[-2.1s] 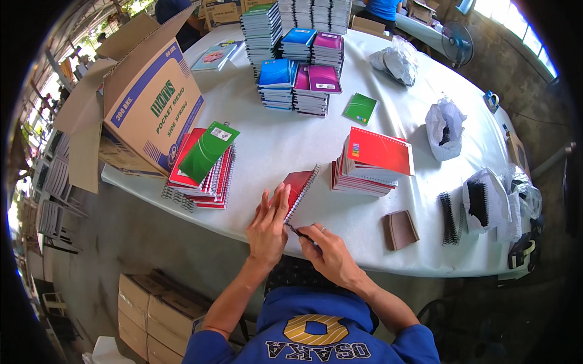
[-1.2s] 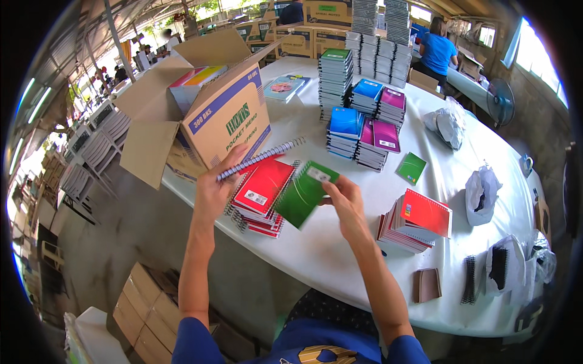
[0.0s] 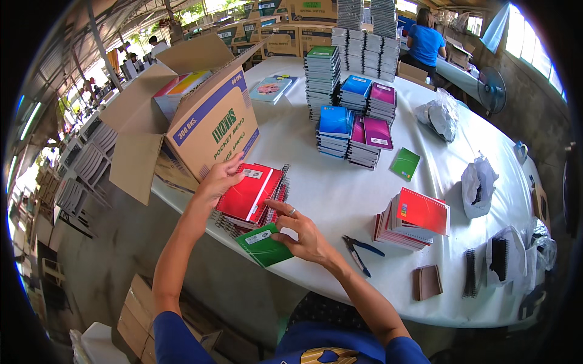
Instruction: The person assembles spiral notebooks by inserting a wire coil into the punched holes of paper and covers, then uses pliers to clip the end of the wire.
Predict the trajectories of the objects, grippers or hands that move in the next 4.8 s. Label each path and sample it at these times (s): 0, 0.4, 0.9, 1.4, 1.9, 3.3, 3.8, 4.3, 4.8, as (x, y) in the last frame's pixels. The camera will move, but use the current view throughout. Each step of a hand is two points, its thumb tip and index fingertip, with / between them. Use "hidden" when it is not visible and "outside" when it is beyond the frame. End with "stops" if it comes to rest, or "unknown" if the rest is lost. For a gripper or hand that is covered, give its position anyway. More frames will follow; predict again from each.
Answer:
green cover sheet with barcode: (267, 245) (314, 220) (385, 153) (356, 171) (365, 201) hidden hidden hidden hidden
green notebook: (405, 164) (405, 164) (405, 164) (395, 172) (425, 160) (365, 280) stops
black wire coil: hidden hidden hidden hidden hidden hidden (466, 267) (404, 280) (402, 279)
left hand: (245, 173)/(244, 157) (283, 187)/(268, 147) (369, 165)/(374, 132) (350, 175)/(349, 162) (345, 196)/(365, 195) (373, 285)/(389, 258) (372, 281)/(390, 263) (375, 281)/(390, 259) (376, 283)/(394, 262)
right hand: (274, 238)/(281, 233) (328, 213)/(329, 216) (424, 152)/(425, 147) (401, 170)/(406, 156) (442, 153)/(437, 138) (371, 289)/(380, 276) (470, 257)/(473, 254) (402, 284)/(403, 273) (399, 284)/(398, 274)

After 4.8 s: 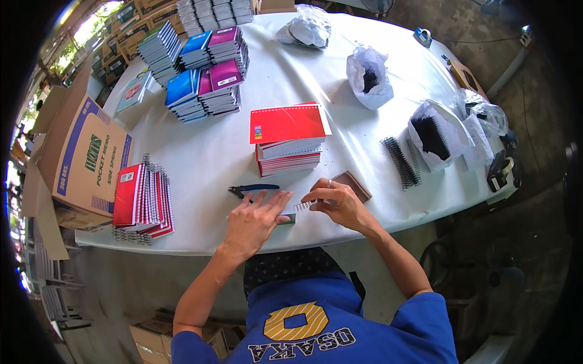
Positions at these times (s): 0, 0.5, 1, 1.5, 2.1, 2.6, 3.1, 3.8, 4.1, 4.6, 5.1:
green notebook: (276, 219) (264, 220) (265, 229) (278, 220) (272, 217) (275, 219) (276, 219) (216, 195) (228, 200) (234, 195) (213, 195)
blue-handled pliers: (250, 191) (250, 191) (250, 191) (250, 191) (250, 191) (250, 191) (250, 191) (250, 191) (261, 197) (245, 229) (271, 197)
black wire coil: (312, 204) (308, 215) (318, 237) (317, 222) (301, 213) (296, 218) (286, 219) (215, 193) (229, 203) (239, 196) (211, 193)
brown folded pad: (352, 188) (352, 188) (344, 195) (297, 206) (277, 201) (290, 201) (279, 209) (334, 183) stops
left hand: (285, 220)/(291, 191) (295, 223)/(302, 193) (294, 243)/(305, 215) (279, 230)/(277, 186) (274, 221)/(264, 176) (272, 223)/(243, 178) (273, 223)/(242, 180) (216, 217)/(204, 192) (230, 224)/(212, 199) (223, 227)/(226, 195) (202, 218)/(195, 196)
right hand: (312, 210)/(304, 201) (310, 221)/(310, 211) (351, 201)/(334, 190) (312, 209)/(301, 204) (297, 207)/(290, 200) (298, 206)/(296, 200) (297, 206)/(288, 207) (284, 205)/(279, 197) (268, 213)/(257, 191) (257, 240)/(242, 222) (273, 212)/(277, 189)

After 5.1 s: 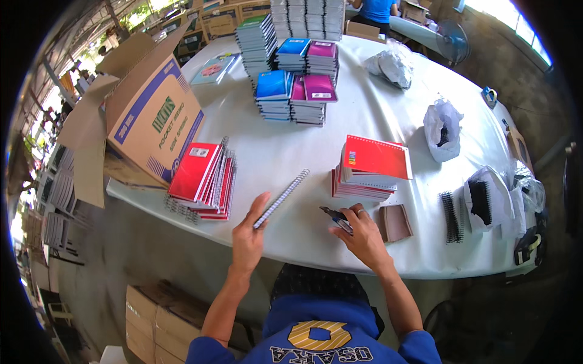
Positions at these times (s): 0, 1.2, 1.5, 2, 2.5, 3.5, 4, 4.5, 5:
green notebook: (281, 199) (287, 223) (284, 223) (276, 227) (276, 233) (272, 197) (243, 31) outside (266, 9)
blue-handled pliers: (338, 218) (332, 220) (329, 221) (336, 229) (335, 236) (354, 228) (344, 218) hidden hidden
black wire coil: (282, 197) (293, 228) (290, 231) (275, 229) (278, 235) (273, 197) (240, 23) outside (263, 8)
left hand: (265, 217)/(266, 195) (261, 245)/(285, 224) (260, 240)/(287, 221) (256, 225)/(282, 215) (254, 227)/(286, 222) (250, 194)/(277, 177) (229, 31)/(232, 22) (235, 0)/outside (247, 14)/outside
right hand: (332, 232)/(342, 212) (327, 228)/(335, 217) (327, 230)/(336, 222) (338, 229)/(328, 224) (337, 235)/(330, 232) (346, 238)/(353, 222) (332, 239)/(336, 221) (335, 243)/(339, 222) (336, 237)/(339, 215)

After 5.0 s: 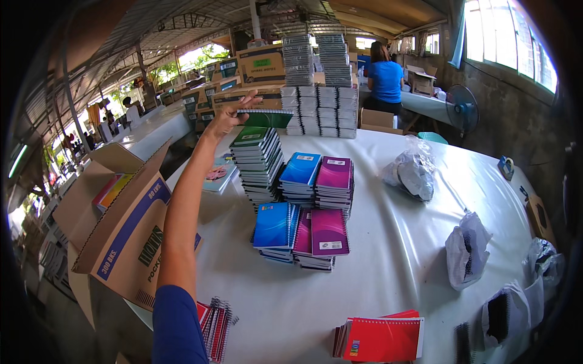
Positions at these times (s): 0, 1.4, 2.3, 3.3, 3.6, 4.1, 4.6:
red spiral notebook: (201, 314) (201, 314) (201, 314) (184, 310) (205, 342) (230, 358) (226, 354)
green notebook: (266, 118) (249, 133) stops
stack of red spiral notebooks: (214, 329) (214, 329) (214, 329) (195, 321) (216, 348) outside (239, 360)
left hand: (247, 119)/(255, 97) (242, 112)/(239, 115) (158, 321)/(147, 295) (159, 299)/(178, 304) (184, 314)/(207, 325) (214, 296)/(245, 313) (226, 306)/(242, 325)
right hand: outside outside (242, 328)/(236, 316) outside outside outside outside

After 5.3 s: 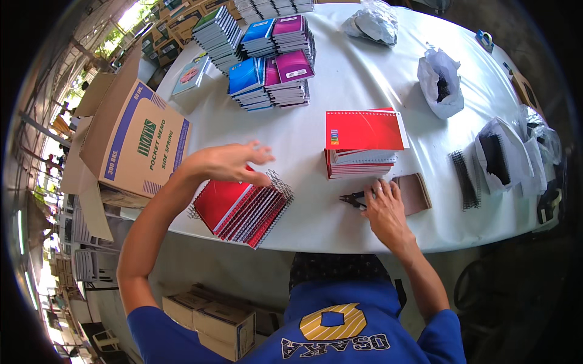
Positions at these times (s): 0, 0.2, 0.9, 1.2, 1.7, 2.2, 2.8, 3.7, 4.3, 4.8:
blue-handled pliers: (359, 199) (359, 200) (316, 207) (282, 226) (267, 209) (270, 210) (277, 225) (281, 219) (287, 230) (286, 228)
left hand: (267, 180)/(265, 157) (269, 203)/(254, 180) (275, 181)/(287, 153) (266, 183)/(292, 162) (268, 182)/(293, 160) (267, 186)/(295, 162) (269, 187)/(299, 167) (275, 190)/(302, 173) (278, 195)/(300, 182) (274, 192)/(292, 179)
right hand: (368, 205)/(366, 185) (355, 215)/(350, 198) (309, 216)/(309, 206) (285, 198)/(264, 233) (275, 189)/(257, 229) (276, 193)/(259, 231) (283, 197)/(267, 236) (287, 196)/(268, 232) (293, 200)/(274, 235) (293, 197)/(272, 233)

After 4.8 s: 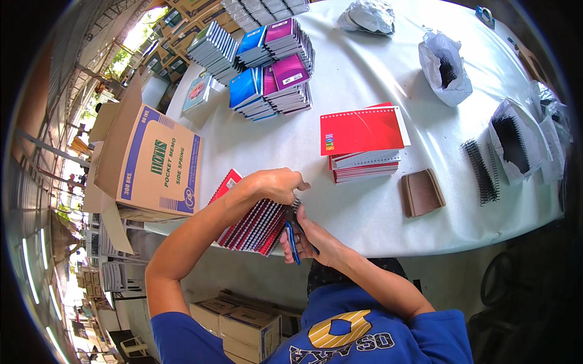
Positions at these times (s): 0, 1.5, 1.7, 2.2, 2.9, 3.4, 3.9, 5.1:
blue-handled pliers: (295, 235) (303, 238) (303, 230) (304, 237) (304, 240) (339, 223) (379, 206) (379, 206)
left hand: (285, 198)/(304, 184) (289, 201)/(299, 197) (294, 201)/(303, 196) (294, 200)/(301, 195) (292, 204)/(299, 197) (300, 209)/(305, 200) (309, 214)/(308, 175) (283, 256)/(237, 249)
right hand: (302, 203)/(285, 240) (306, 209)/(292, 243) (308, 207)/(300, 239) (306, 207)/(294, 240) (308, 209)/(296, 244) (334, 209)/(339, 235) (312, 235)/(318, 197) (432, 25)/(441, 33)

